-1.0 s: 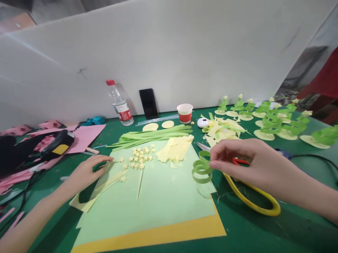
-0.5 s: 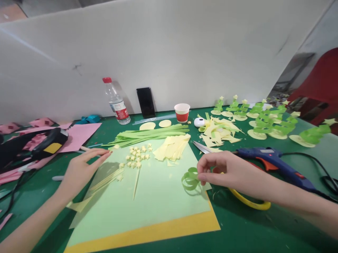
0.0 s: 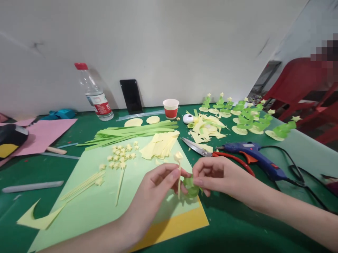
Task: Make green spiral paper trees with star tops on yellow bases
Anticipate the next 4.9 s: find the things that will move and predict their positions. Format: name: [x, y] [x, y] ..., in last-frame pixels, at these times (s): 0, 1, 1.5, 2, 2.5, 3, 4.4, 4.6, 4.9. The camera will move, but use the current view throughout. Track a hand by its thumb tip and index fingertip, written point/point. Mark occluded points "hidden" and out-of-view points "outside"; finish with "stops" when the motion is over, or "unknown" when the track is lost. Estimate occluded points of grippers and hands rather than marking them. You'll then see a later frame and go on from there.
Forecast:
green spiral paper strip: [191, 187] [200, 198] [200, 197] [199, 194] [199, 196] [198, 195] [199, 195] [198, 189] [210, 151]
yellow star-topped paper stick: [179, 174] [194, 170] [189, 170] [188, 169] [188, 172] [188, 172] [187, 171] [187, 163] [204, 138]
blue hot glue gun: [254, 155] [254, 155] [254, 155] [259, 137] [242, 154] [255, 140] [252, 142] [253, 141] [255, 122]
left hand: [184, 169]/[190, 181] [198, 194]/[202, 205] [197, 191]/[196, 200] [198, 190]/[197, 199] [195, 193]/[197, 199] [194, 194]/[195, 198] [196, 192]/[196, 200] [194, 179]/[193, 190] [206, 137]/[206, 145]
right hand: [187, 191]/[196, 187] [190, 170]/[191, 169] unknown

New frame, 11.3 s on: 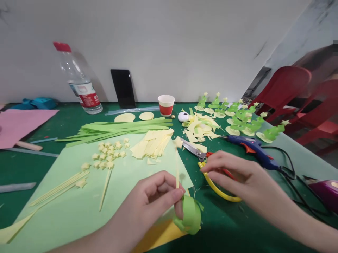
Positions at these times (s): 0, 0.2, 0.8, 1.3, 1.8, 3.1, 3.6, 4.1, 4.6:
green spiral paper strip: [190, 214] [191, 198] [192, 179] [192, 179] [180, 193] [174, 200] [175, 202] [174, 205] [174, 207]
yellow star-topped paper stick: [177, 165] [182, 149] [202, 149] [213, 140] [199, 153] [187, 167] [186, 169] [184, 171] [181, 172]
left hand: [186, 188]/[180, 203] [189, 171]/[183, 186] [177, 170]/[185, 162] [189, 183]/[190, 190] [191, 184]/[192, 197] [186, 176]/[177, 176] [186, 172]/[176, 171] [177, 167]/[174, 166] [174, 169]/[174, 158]
right hand: [206, 171]/[203, 176] [181, 170]/[180, 177] [192, 160]/[199, 171] [195, 153]/[200, 159] [187, 169]/[192, 176] [179, 184]/[185, 195] [178, 186]/[186, 194] [180, 190]/[190, 200] [181, 190]/[187, 200]

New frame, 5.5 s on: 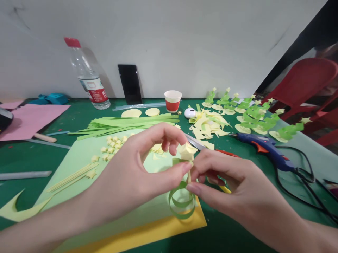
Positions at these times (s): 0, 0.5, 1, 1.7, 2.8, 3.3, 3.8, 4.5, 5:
green spiral paper strip: [182, 197] [183, 194] [189, 162] [185, 181] [199, 168] [202, 172] [208, 181] [207, 174] [198, 165]
yellow star-topped paper stick: [189, 165] [194, 154] [208, 140] [199, 146] [197, 144] [200, 148] [204, 155] [203, 149] [194, 137]
left hand: [184, 163]/[184, 151] [188, 166]/[188, 141] [199, 173]/[197, 161] [196, 169]/[202, 179] [198, 167]/[206, 186] [200, 174]/[208, 190] [204, 180]/[214, 199] [201, 175]/[208, 196] [194, 161]/[197, 182]
right hand: [188, 182]/[194, 192] [190, 179]/[198, 189] [196, 156]/[201, 164] [192, 158]/[197, 169] [298, 80]/[291, 92] [230, 155]/[216, 142] [219, 153]/[218, 163] [229, 150]/[227, 161] [255, 121]/[253, 124]

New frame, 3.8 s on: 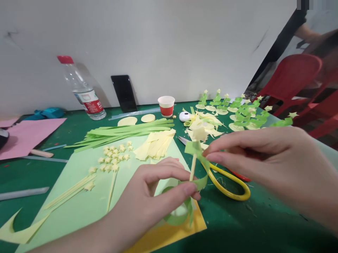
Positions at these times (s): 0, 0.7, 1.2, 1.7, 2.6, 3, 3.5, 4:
green spiral paper strip: [198, 184] [197, 178] [188, 169] [189, 173] [189, 178] [189, 180] [188, 184] [189, 186]
yellow star-topped paper stick: [194, 159] [193, 154] [183, 143] [184, 148] [184, 156] [185, 163] [182, 165] [185, 166]
blue hot glue gun: [257, 143] [257, 143] [257, 143] [257, 143] [257, 143] [257, 143] [266, 131] [247, 151]
left hand: [196, 183]/[204, 201] [192, 178]/[199, 199] [184, 166]/[187, 186] unknown
right hand: [205, 156]/[205, 167] [214, 154]/[214, 164] [243, 121]/[242, 124] unknown

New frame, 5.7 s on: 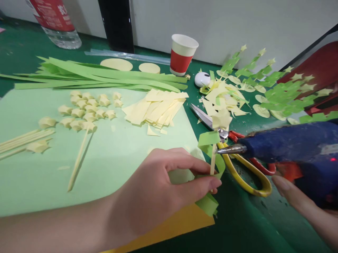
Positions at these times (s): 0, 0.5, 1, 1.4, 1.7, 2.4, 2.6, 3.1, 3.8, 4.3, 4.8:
green spiral paper strip: [217, 172] [217, 172] [214, 176] [210, 175] [234, 172] hidden hidden hidden hidden hidden hidden
yellow star-topped paper stick: [214, 150] [214, 150] [213, 150] [207, 146] [224, 130] hidden hidden hidden hidden hidden hidden
blue hot glue gun: hidden hidden [318, 128] [319, 126] [296, 137] hidden hidden hidden hidden hidden hidden
left hand: [220, 182]/[221, 191] [220, 182]/[223, 195] [216, 179]/[220, 200] [214, 175]/[214, 198] [237, 164]/[242, 197] unknown

